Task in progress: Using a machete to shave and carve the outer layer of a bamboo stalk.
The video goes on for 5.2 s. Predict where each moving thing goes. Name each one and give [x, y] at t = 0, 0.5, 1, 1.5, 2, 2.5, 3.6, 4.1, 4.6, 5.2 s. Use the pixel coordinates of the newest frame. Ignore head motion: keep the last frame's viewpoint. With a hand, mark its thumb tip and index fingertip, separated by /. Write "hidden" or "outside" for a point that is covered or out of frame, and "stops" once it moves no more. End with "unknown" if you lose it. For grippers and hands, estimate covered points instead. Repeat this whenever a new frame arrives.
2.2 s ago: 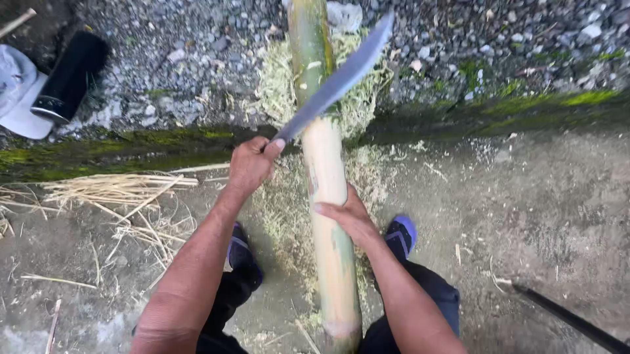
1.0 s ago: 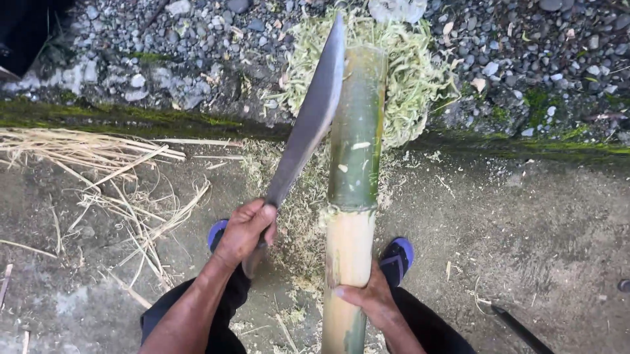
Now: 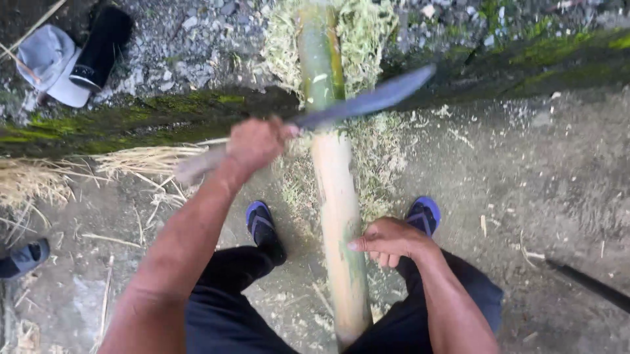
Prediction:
machete with wooden handle: [313, 120] [323, 118] [321, 121] [303, 119] [297, 102] [303, 101] [339, 116] [345, 114] [328, 94] [343, 111]
left hand: [297, 120]/[275, 125] [300, 115]/[282, 124] [308, 115]/[286, 123] [302, 123]/[277, 126] [294, 116]/[270, 128] [299, 108]/[285, 114] [317, 131]/[311, 149] [320, 136]/[316, 151] [310, 115]/[309, 136] [319, 134]/[318, 150]
right hand: [352, 246]/[372, 257] [350, 254]/[366, 250] [389, 211]/[387, 216] [468, 185]/[474, 167] [485, 186]/[481, 169] [493, 178]/[478, 161] [482, 174]/[465, 156] [489, 173]/[467, 155] [505, 175]/[477, 156] [514, 171]/[480, 150]

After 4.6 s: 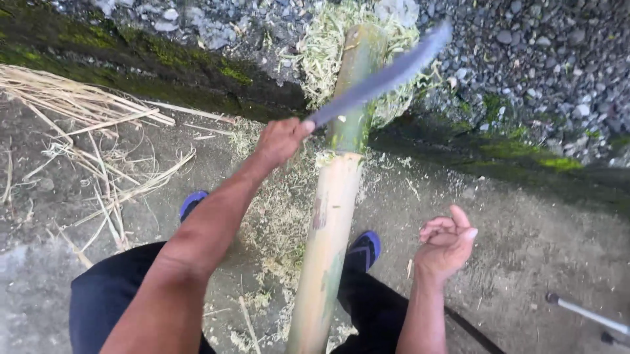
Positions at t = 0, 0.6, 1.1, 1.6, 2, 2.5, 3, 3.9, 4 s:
machete with wooden handle: [335, 108] [341, 129] [345, 133] [343, 149] [343, 128] [336, 118] [328, 166] [327, 187] [328, 189]
left hand: [311, 123]/[301, 142] [312, 143]/[304, 158] [323, 137]/[301, 144] [320, 151]/[298, 156] [325, 131]/[298, 141] [327, 120]/[299, 128] [321, 174]/[296, 170] [296, 209]/[293, 165] [267, 198]/[254, 193]
right hand: [476, 233]/[453, 210] [485, 233]/[457, 206] [490, 232]/[462, 207] [499, 233]/[469, 204] [496, 236]/[468, 208] [499, 237]/[473, 210] [454, 214]/[466, 200] [391, 189]/[388, 173] [391, 192]/[391, 177]

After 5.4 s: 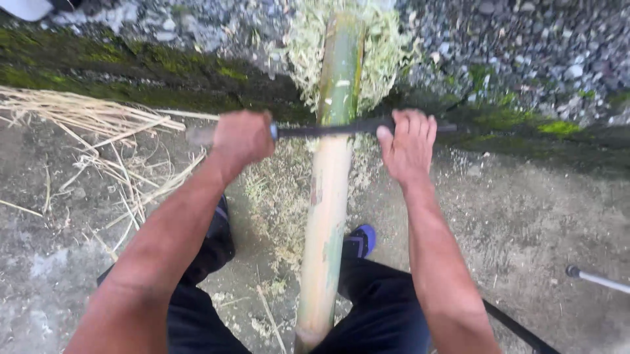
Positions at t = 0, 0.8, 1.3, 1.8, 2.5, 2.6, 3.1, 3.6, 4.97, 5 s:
machete with wooden handle: [321, 131] [319, 137] [320, 129] [320, 147] [319, 143] [320, 134] [320, 149] [323, 117] [305, 141] [305, 132]
left hand: [261, 135]/[258, 133] [259, 145]/[257, 142] [264, 147]/[260, 144] [260, 155]/[259, 150] [272, 168]/[274, 165] [275, 161]/[275, 159] [272, 166]/[271, 165] [266, 134]/[266, 135] [258, 138]/[253, 135] [257, 140]/[253, 137]
right hand: [382, 128]/[397, 112] [375, 133]/[393, 112] [369, 118]/[391, 96] [359, 139]/[383, 114] [340, 130]/[368, 102] [336, 121]/[366, 92] [337, 142]/[366, 109] [361, 102]/[390, 77] [378, 141]/[390, 124] [379, 140]/[390, 122]

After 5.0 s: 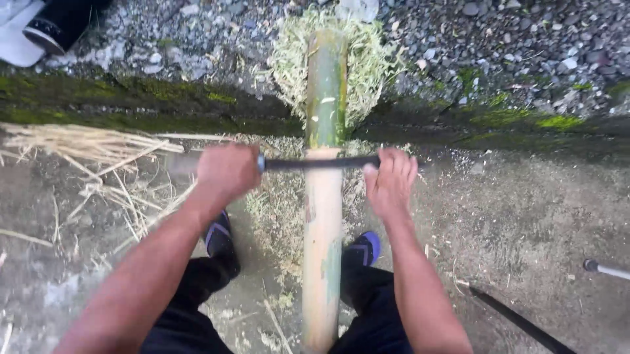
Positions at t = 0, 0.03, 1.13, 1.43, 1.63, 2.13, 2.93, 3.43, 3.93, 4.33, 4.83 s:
machete with wooden handle: [300, 164] [300, 156] [303, 153] [305, 153] [302, 175] [307, 131] [305, 136] [308, 136] [308, 158] [299, 129] [310, 129]
left hand: [255, 163]/[250, 161] [254, 166]/[250, 163] [261, 166]/[251, 166] [258, 170]/[252, 171] [258, 169]/[254, 164] [254, 143]/[247, 148] [255, 159]/[255, 152] [255, 157]/[252, 159] [258, 181]/[260, 175] [256, 163]/[256, 161] [271, 170]/[268, 160]
right hand: [370, 162]/[381, 145] [371, 160]/[381, 143] [370, 159]/[378, 146] [373, 157]/[380, 143] [367, 177]/[378, 159] [373, 132]/[382, 120] [367, 127]/[382, 109] [353, 121]/[373, 98] [339, 147]/[362, 121] [326, 110]/[352, 87] [323, 110]/[348, 76]

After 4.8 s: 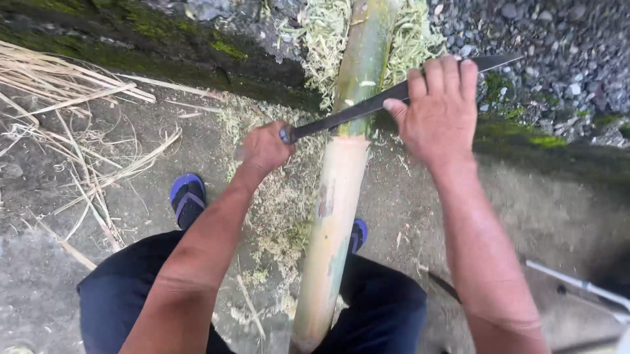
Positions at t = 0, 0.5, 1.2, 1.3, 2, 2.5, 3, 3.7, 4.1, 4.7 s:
machete with wooden handle: [352, 112] [328, 154] [322, 168] [325, 167] [339, 128] [337, 137] [294, 143] [306, 150] [308, 136] [331, 115]
left hand: [291, 146]/[289, 134] [278, 170]/[270, 146] [294, 188]/[284, 175] [299, 182]/[285, 180] [338, 140]/[307, 137] [323, 151]/[296, 159] [265, 184]/[256, 202] [275, 172]/[257, 185] [289, 148]/[270, 160] [312, 128]/[291, 142]
right hand: [385, 99]/[419, 67] [382, 160]/[390, 127] [367, 160]/[382, 146] [374, 163]/[392, 147] [395, 140]/[418, 130] [392, 160]/[432, 134] [334, 200]/[327, 179] [310, 190]/[336, 170] [317, 185]/[342, 176] [461, 263]/[469, 247]

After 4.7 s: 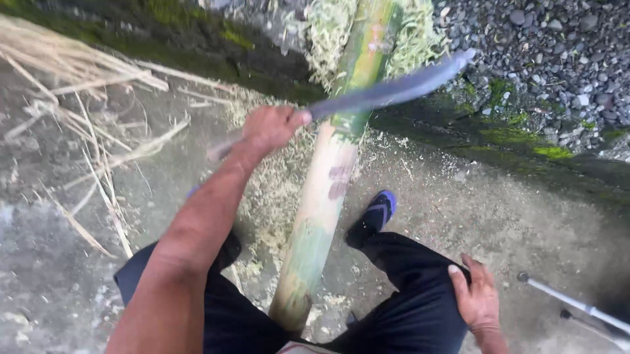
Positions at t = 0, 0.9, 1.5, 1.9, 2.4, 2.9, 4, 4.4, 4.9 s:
machete with wooden handle: [333, 106] [342, 108] [333, 116] [335, 86] [335, 96] [332, 100] [343, 109] [341, 89] [345, 117]
left hand: [312, 117]/[291, 131] [314, 119]/[297, 129] [317, 106]/[293, 104] [325, 102]/[294, 102] [324, 104]/[291, 108] [327, 112]/[288, 114] [325, 105]/[302, 116] [326, 101]/[303, 107] [327, 123]/[300, 127]
right hand: [454, 271]/[466, 256] [447, 262]/[453, 256] [452, 259]/[459, 252] [451, 260]/[459, 251] [444, 255]/[453, 247] [443, 255]/[450, 246] [445, 253]/[453, 245] [446, 254]/[452, 246] [445, 249]/[450, 240]

